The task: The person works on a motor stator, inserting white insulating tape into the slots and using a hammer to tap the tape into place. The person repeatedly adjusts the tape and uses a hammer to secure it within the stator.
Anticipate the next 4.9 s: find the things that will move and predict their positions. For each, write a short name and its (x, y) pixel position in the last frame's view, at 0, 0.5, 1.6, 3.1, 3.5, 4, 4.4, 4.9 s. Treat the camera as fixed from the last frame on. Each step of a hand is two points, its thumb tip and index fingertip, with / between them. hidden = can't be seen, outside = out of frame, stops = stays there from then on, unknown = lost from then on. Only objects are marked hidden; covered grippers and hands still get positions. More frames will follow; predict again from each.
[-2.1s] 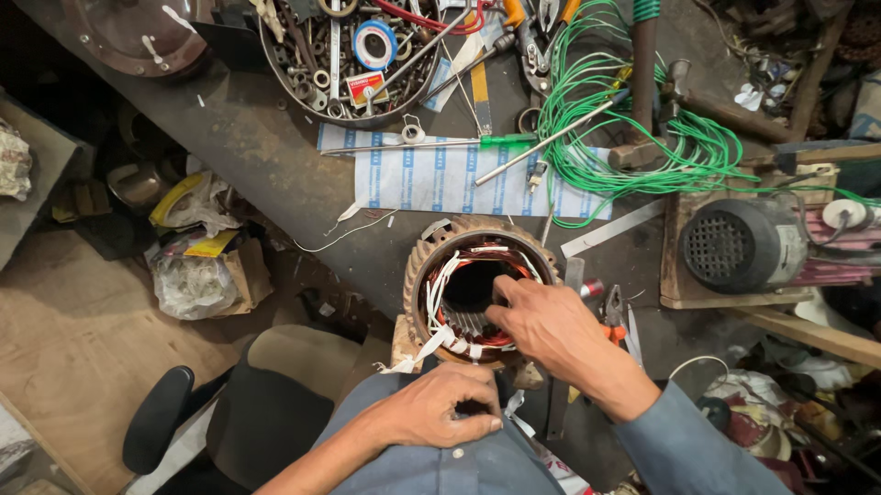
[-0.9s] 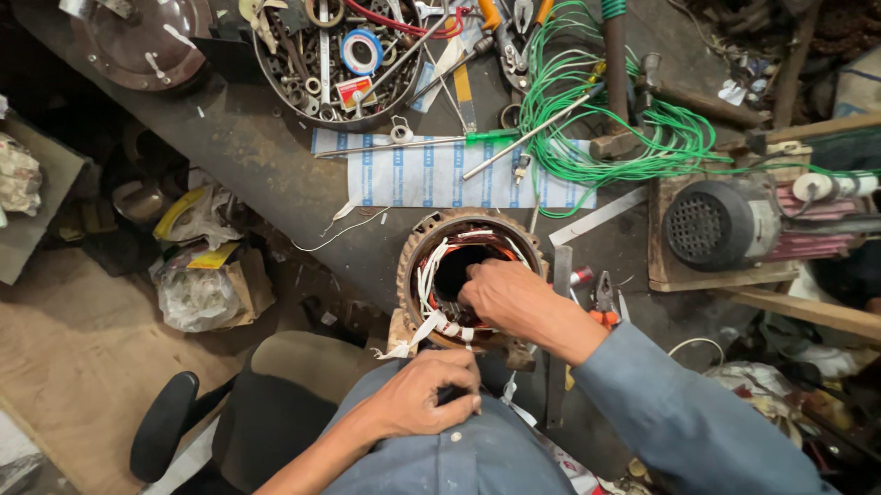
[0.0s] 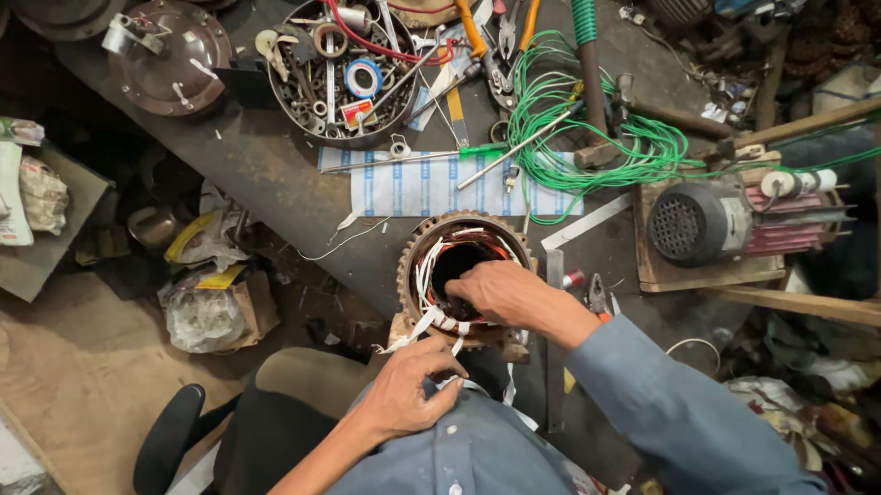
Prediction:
white insulating tape strip: (457, 346) (456, 345) (514, 403) (368, 340) (376, 388) (521, 342) (704, 272) (439, 174)
left hand: (458, 386)/(457, 377) (454, 382)/(450, 376) (467, 344)/(478, 330) (449, 398)/(455, 386) (441, 417)/(452, 451) (810, 292)/outside outside (466, 220)/(504, 160)
right hand: (471, 306)/(461, 295) (479, 303)/(466, 290) (492, 308)/(467, 280) (500, 346)/(503, 337) (569, 343)/(561, 336) (493, 380)/(502, 344) (491, 347)/(501, 334) (522, 315)/(520, 297)

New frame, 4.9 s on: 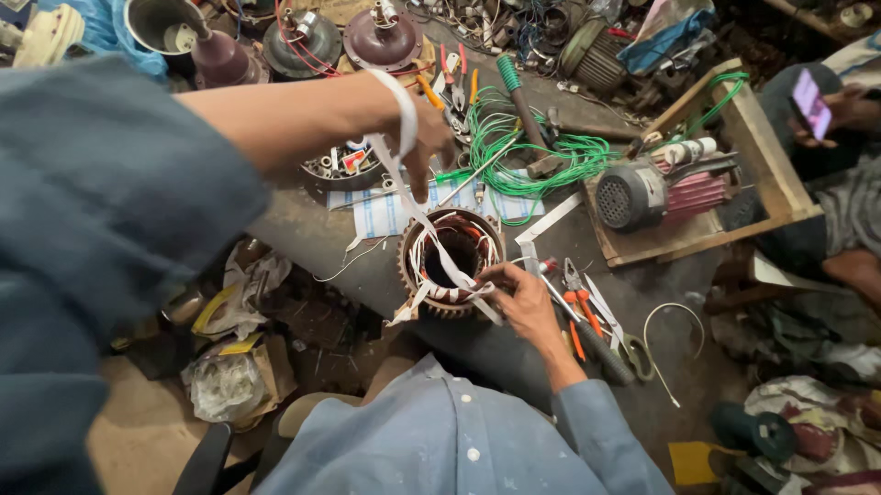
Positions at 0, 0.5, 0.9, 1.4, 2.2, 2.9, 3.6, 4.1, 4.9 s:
white insulating tape strip: (399, 179) (367, 181) (377, 157) (390, 258) (413, 249) (407, 251) (403, 253) (405, 254) (411, 258)
left hand: (419, 200)/(445, 165) (410, 195)/(430, 207) (398, 179)/(394, 203) (470, 177)/(485, 145) (453, 318)/(457, 257) (450, 319)/(436, 266) (446, 313)/(426, 263) (446, 323)/(440, 298) (456, 329)/(448, 294)
right hand: (485, 289)/(481, 275) (479, 297)/(477, 293) (474, 309)/(469, 310) (485, 303)/(480, 302) (478, 304)/(473, 303) (472, 314)/(467, 290) (455, 296)/(453, 281) (448, 291)/(451, 281) (495, 341)/(503, 338)

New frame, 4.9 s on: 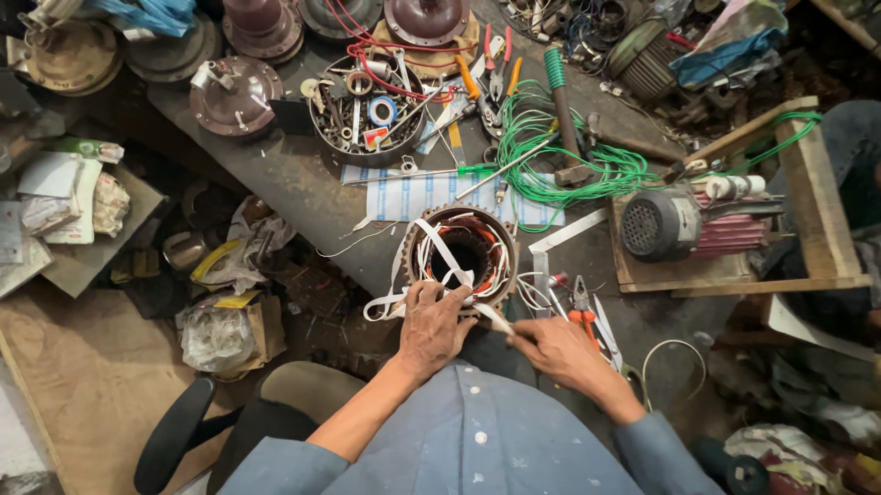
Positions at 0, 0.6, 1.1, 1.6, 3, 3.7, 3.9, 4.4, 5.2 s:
white insulating tape strip: (438, 245) (584, 386) (487, 323) (480, 323) (487, 313) (490, 315) (493, 316) (495, 315) (517, 342)
left hand: (473, 323)/(471, 287) (472, 321)/(469, 287) (472, 317)/(471, 282) (471, 317)/(471, 284) (473, 322)/(471, 288) (469, 303)/(460, 279) (467, 301)/(458, 278) (465, 305)/(459, 277) (470, 311)/(461, 261)
right hand: (510, 341)/(517, 340) (699, 435)/(704, 433) (500, 349)/(505, 333) (489, 349)/(484, 338) (489, 324)/(499, 309) (498, 323)/(497, 338) (506, 327)/(502, 340) (510, 330)/(501, 342) (494, 290)/(487, 300)

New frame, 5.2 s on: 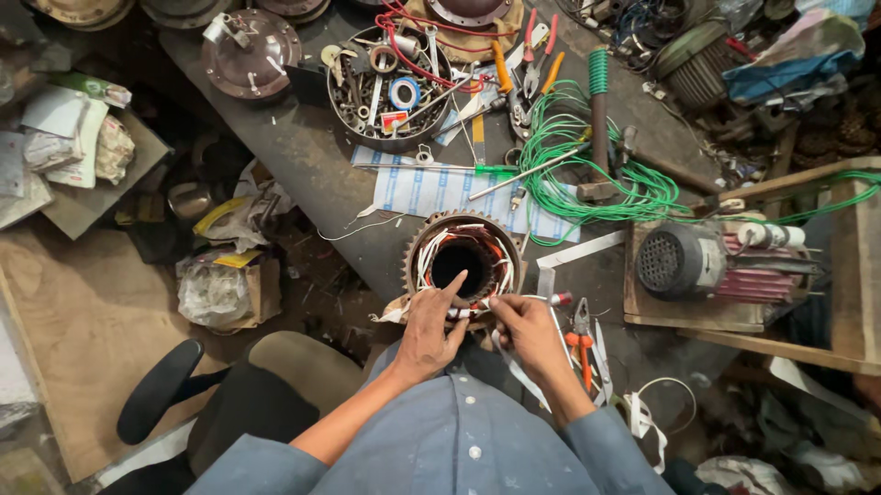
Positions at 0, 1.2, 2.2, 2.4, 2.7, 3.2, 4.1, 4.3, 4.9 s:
white insulating tape strip: (509, 360) (507, 390) (482, 396) (481, 395) (483, 396) (485, 383) stops
red-headed mallet with black grip: (563, 344) (591, 358) (532, 364) (522, 355) (522, 359) (511, 354) (514, 346) (526, 325) (515, 334)
left hand: (465, 322)/(463, 271) (457, 344)/(472, 337) (458, 351)/(473, 343) (459, 352)/(473, 345) (456, 352)/(472, 346) (456, 355)/(471, 347) stops
right hand: (493, 300)/(484, 309) (586, 367)/(592, 357) (533, 373)/(542, 380) (521, 366)/(535, 370) (520, 367)/(536, 370) (507, 367)/(527, 368) (511, 353)/(515, 354) (516, 341)/(526, 353) (515, 342)/(523, 366)

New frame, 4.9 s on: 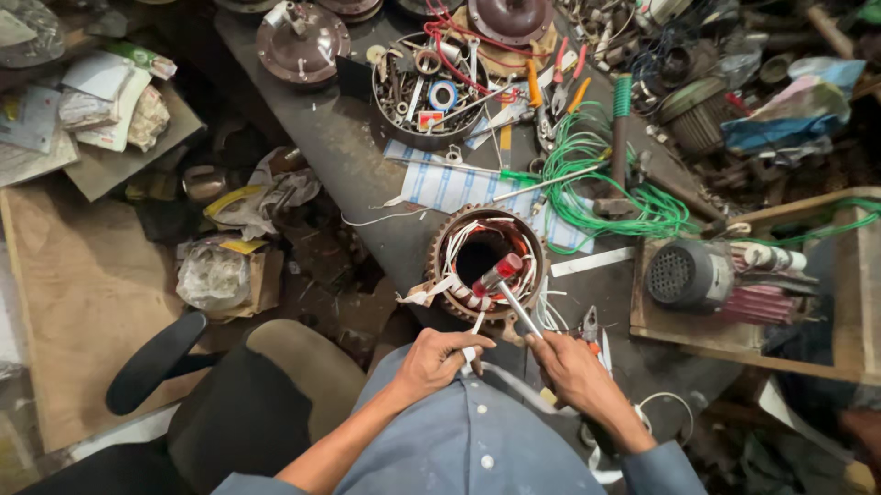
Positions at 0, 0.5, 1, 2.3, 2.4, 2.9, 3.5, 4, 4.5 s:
white insulating tape strip: (507, 378) (511, 370) (505, 385) (512, 377) (513, 369) (512, 372) (475, 359) (514, 369) (514, 376)
red-headed mallet with black grip: (535, 333) (548, 357) (546, 336) (540, 321) (539, 324) (545, 355) (526, 354) (539, 344) (543, 345)
right hand: (537, 338)/(541, 364) (541, 364)/(560, 368) (546, 344)/(552, 354) (539, 332)/(546, 349) (541, 329)/(546, 347) (543, 371)/(559, 371) (527, 367)/(539, 361) (532, 356)/(541, 362) (541, 360)/(547, 371)

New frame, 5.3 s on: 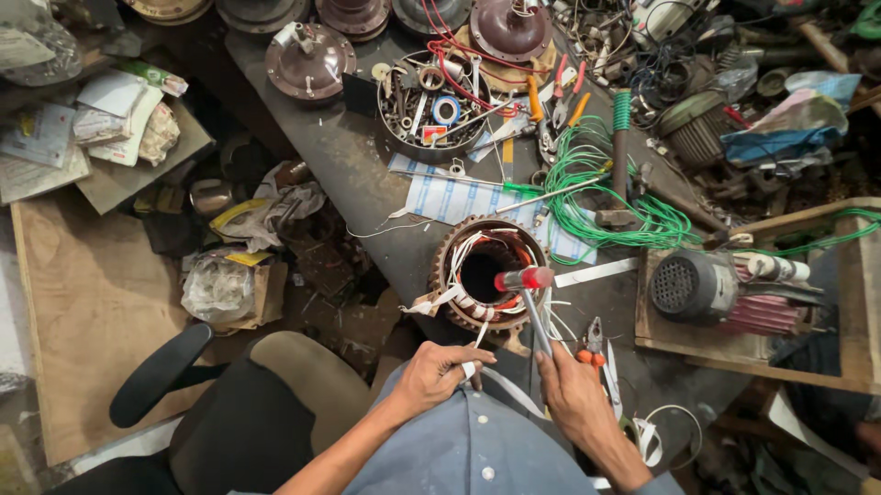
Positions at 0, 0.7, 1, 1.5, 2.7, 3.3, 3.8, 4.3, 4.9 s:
white insulating tape strip: (509, 388) (531, 394) (570, 368) (554, 310) (545, 315) (542, 315) (514, 303) (521, 302) outside
red-headed mallet with black grip: (545, 346) (605, 348) (608, 385) (594, 384) stops
left hand: (475, 364)/(491, 358) (497, 370)/(507, 363) (552, 338)/(546, 336) (552, 297)/(553, 292) (500, 327)/(513, 273) (495, 319)/(507, 272) (499, 325)/(501, 263) (502, 317)/(504, 262) (513, 331)/(552, 307)
right hand: (538, 360)/(544, 370) (595, 358)/(597, 365) (600, 393)/(612, 386) (521, 321)/(552, 274) (517, 316)/(522, 307) (527, 318)/(535, 320) (518, 303)/(518, 291) (518, 301)/(518, 290) (652, 458)/(662, 442)

